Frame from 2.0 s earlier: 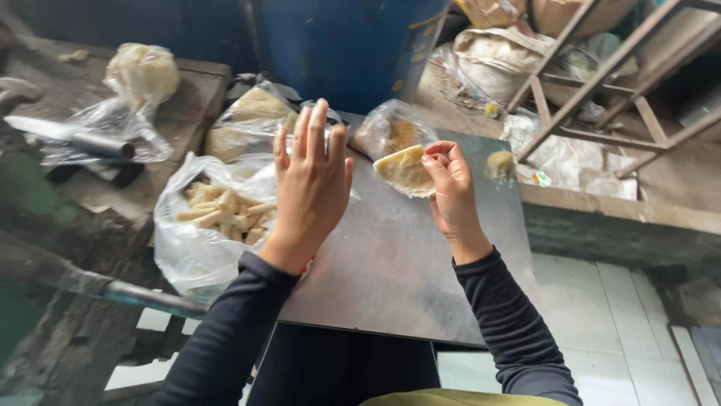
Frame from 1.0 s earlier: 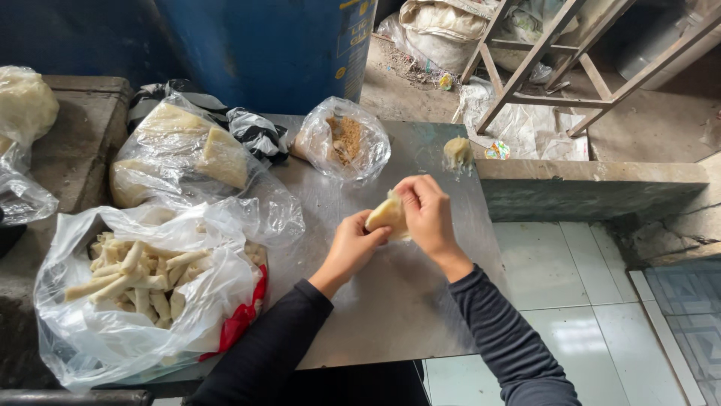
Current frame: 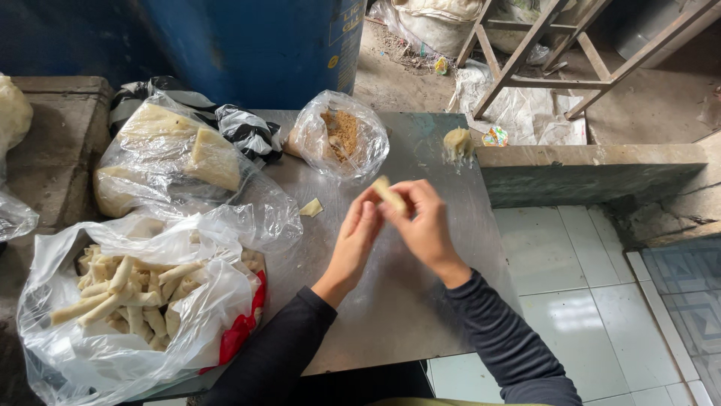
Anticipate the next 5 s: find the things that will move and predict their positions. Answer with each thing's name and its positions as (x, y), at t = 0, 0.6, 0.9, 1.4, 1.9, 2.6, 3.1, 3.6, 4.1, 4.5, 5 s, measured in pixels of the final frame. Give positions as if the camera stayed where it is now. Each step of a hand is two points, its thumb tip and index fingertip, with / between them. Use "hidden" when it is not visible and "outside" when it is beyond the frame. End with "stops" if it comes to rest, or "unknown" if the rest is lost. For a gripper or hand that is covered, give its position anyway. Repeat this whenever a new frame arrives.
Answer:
stack of pale pastry wrappers: (390, 196) (374, 200) (376, 198) (378, 192) (367, 205) (373, 195) (380, 206) (370, 204) (367, 204) (367, 203) (370, 209)
thin pastry wrapper: hidden hidden hidden hidden (386, 196) (393, 196) (419, 180) (442, 169) (409, 177) (407, 179) (416, 182)
left hand: (368, 205)/(376, 185) (321, 186)/(375, 185) (359, 205)/(371, 186) (381, 218)/(374, 191) (359, 215)/(352, 190) (352, 209)/(360, 182) (366, 218)/(366, 188) (357, 215)/(354, 188) (356, 214)/(353, 188) (356, 214)/(353, 187) (361, 214)/(362, 190)
right hand: (385, 205)/(395, 189) (382, 224)/(382, 203) (385, 217)/(385, 205) (387, 209)/(385, 207) (405, 194)/(398, 193) (409, 188)/(390, 193) (424, 182)/(409, 176) (455, 156)/(454, 150) (414, 184)/(407, 176) (413, 190)/(405, 182) (387, 233)/(385, 208)

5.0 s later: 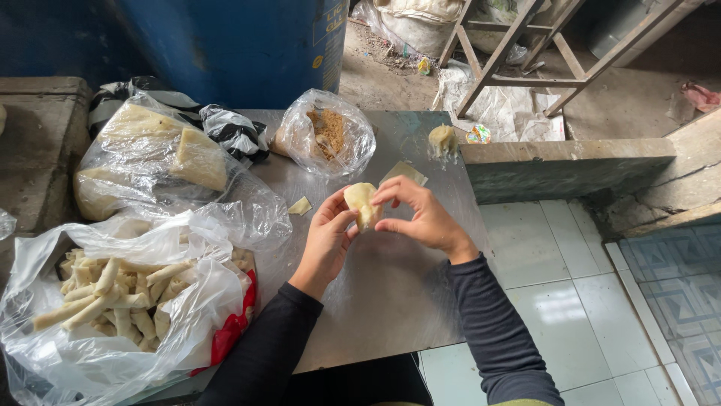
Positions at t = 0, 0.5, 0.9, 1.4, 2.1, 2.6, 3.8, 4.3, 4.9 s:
stack of pale pastry wrappers: (362, 204) (359, 198) (361, 204) (358, 208) (356, 205) (359, 203) (370, 213) (379, 233) (373, 241)
thin pastry wrapper: hidden hidden hidden (373, 201) (398, 180) (396, 179) hidden (400, 181) (400, 181)
torn pastry wrapper: hidden hidden hidden hidden hidden hidden (383, 187) (410, 183) (262, 199)
left hand: (352, 210)/(353, 187) (356, 206)/(351, 187) (357, 205)/(355, 188) (356, 211)/(352, 192) (345, 208)/(346, 191) (339, 203)/(349, 189) (353, 210)/(366, 198) (365, 226)/(379, 219) (368, 224)/(378, 220)
right hand: (379, 227)/(376, 202) (369, 227)/(371, 205) (378, 206)/(376, 202) (371, 205)/(371, 196) (410, 181)/(401, 176) (398, 190)/(394, 178) (404, 185)/(396, 177) (419, 175)/(408, 167) (299, 184)/(287, 162)

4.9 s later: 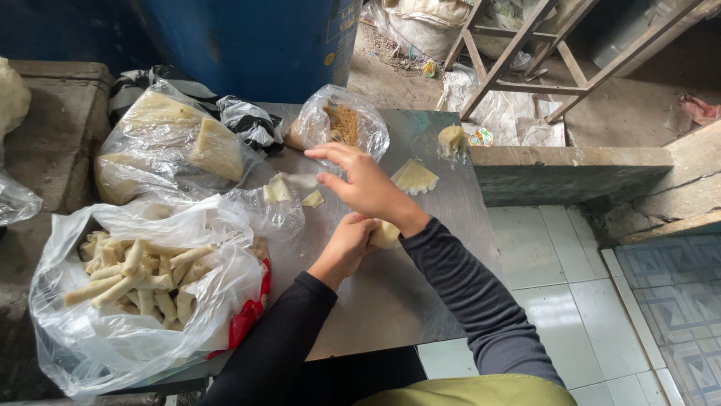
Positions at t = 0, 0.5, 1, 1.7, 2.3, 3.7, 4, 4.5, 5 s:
stack of pale pastry wrappers: (384, 235) (379, 199) (377, 190) (378, 191) (371, 196) (368, 200) (368, 200) (373, 202) (379, 200)
thin pastry wrapper: hidden hidden hidden hidden (385, 206) (411, 175) (412, 175) (420, 178) (420, 178)
left hand: (380, 218)/(390, 215) (366, 205)/(379, 185) (376, 211)/(375, 179) (381, 211)/(375, 179) (372, 203)/(368, 187) (362, 203)/(360, 191) (362, 204)/(360, 191) (364, 203)/(364, 191) (368, 208)/(374, 188)
right hand: (319, 175)/(308, 153) (387, 221)/(383, 210) (387, 212)/(383, 208) (392, 211)/(386, 206) (380, 209)/(383, 201) (408, 187)/(409, 185) (405, 186)/(405, 184) (450, 157)/(440, 157) (391, 212)/(390, 204)

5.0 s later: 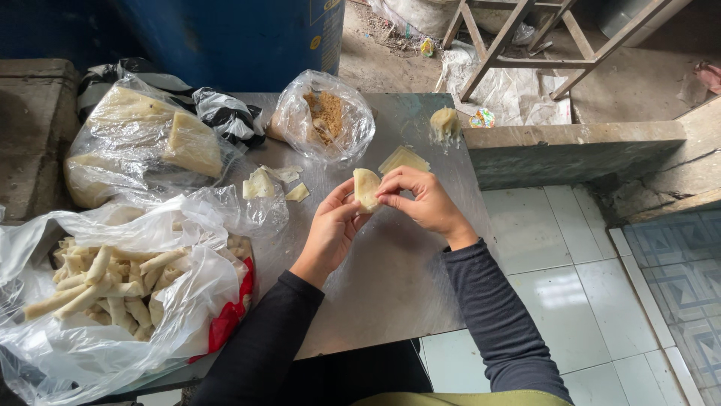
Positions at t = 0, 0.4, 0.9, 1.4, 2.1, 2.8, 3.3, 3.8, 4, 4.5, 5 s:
thin pastry wrapper: hidden hidden hidden hidden (378, 173) (398, 167) (402, 166) stops
left hand: (355, 198)/(362, 177) (362, 205)/(362, 174) (365, 202)/(361, 175) (360, 201)/(354, 170) (356, 193)/(353, 176) (348, 192)/(348, 177) (350, 191)/(350, 177) (350, 192)/(349, 178) (344, 186)/(351, 176) (374, 208)/(363, 174) (367, 202)/(362, 177)
right hand: (378, 202)/(377, 194) (378, 204)/(374, 199) (370, 201)/(367, 199) (372, 195)/(371, 192) (389, 174)/(387, 171) (403, 180)/(399, 175) (401, 185)/(396, 179) (399, 187)/(395, 181) (390, 188)/(392, 178) (376, 208)/(374, 203) (380, 188)/(378, 188)

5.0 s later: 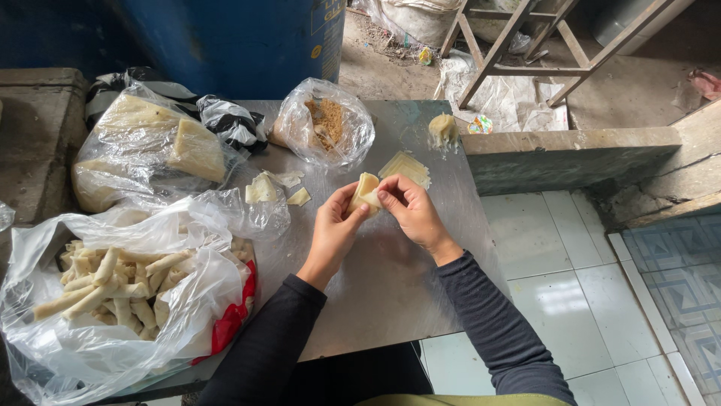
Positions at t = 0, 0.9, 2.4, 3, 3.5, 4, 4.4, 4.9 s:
thin pastry wrapper: (373, 197) (401, 181) (406, 175) (406, 175) hidden hidden hidden hidden
thin pastry wrapper: hidden hidden hidden (380, 198) (424, 177) (403, 187) (402, 186) (408, 182)
left hand: (368, 207)/(363, 182) (346, 193)/(348, 185) (349, 192)/(370, 188) (372, 214)/(373, 186) (359, 200)/(360, 190) (356, 199)/(358, 189) (357, 199)/(358, 188) (370, 215)/(369, 181)
right hand: (381, 193)/(379, 192) (415, 178)/(412, 173) (378, 223)/(381, 204) (387, 198)/(385, 196) (431, 165)/(431, 161) (405, 199)/(401, 193) (402, 201)/(400, 195) (394, 204)/(390, 188)

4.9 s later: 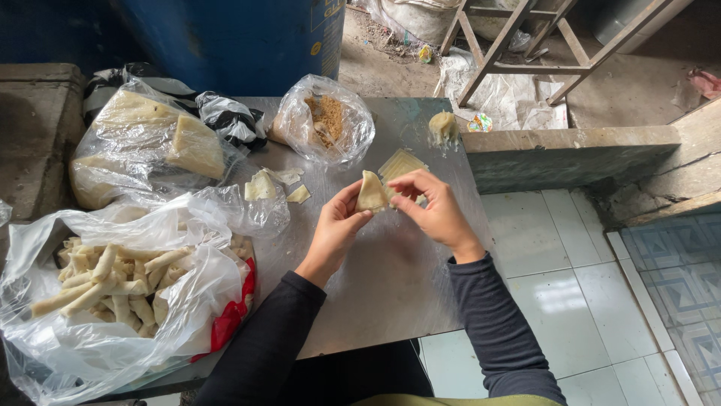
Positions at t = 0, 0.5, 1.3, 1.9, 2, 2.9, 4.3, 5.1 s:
stack of pale pastry wrappers: (372, 193) (373, 197) (373, 201) (355, 190) (351, 187) (369, 199) (353, 192) (380, 206)
thin pastry wrapper: hidden hidden (377, 206) (439, 163) (416, 172) (405, 182) hidden hidden
left hand: (369, 213)/(369, 179) (371, 215)/(372, 185) (366, 210)/(370, 186) (350, 200)/(351, 178) (346, 198)/(347, 176) (369, 206)/(368, 187) (346, 199)/(347, 178) (369, 208)/(367, 185)
right hand: (394, 202)/(390, 186) (382, 212)/(380, 199) (387, 199)/(384, 197) (440, 162)/(441, 162) (423, 180)/(423, 176) (381, 219)/(387, 199) (411, 210)/(408, 203) (387, 204)/(382, 201)

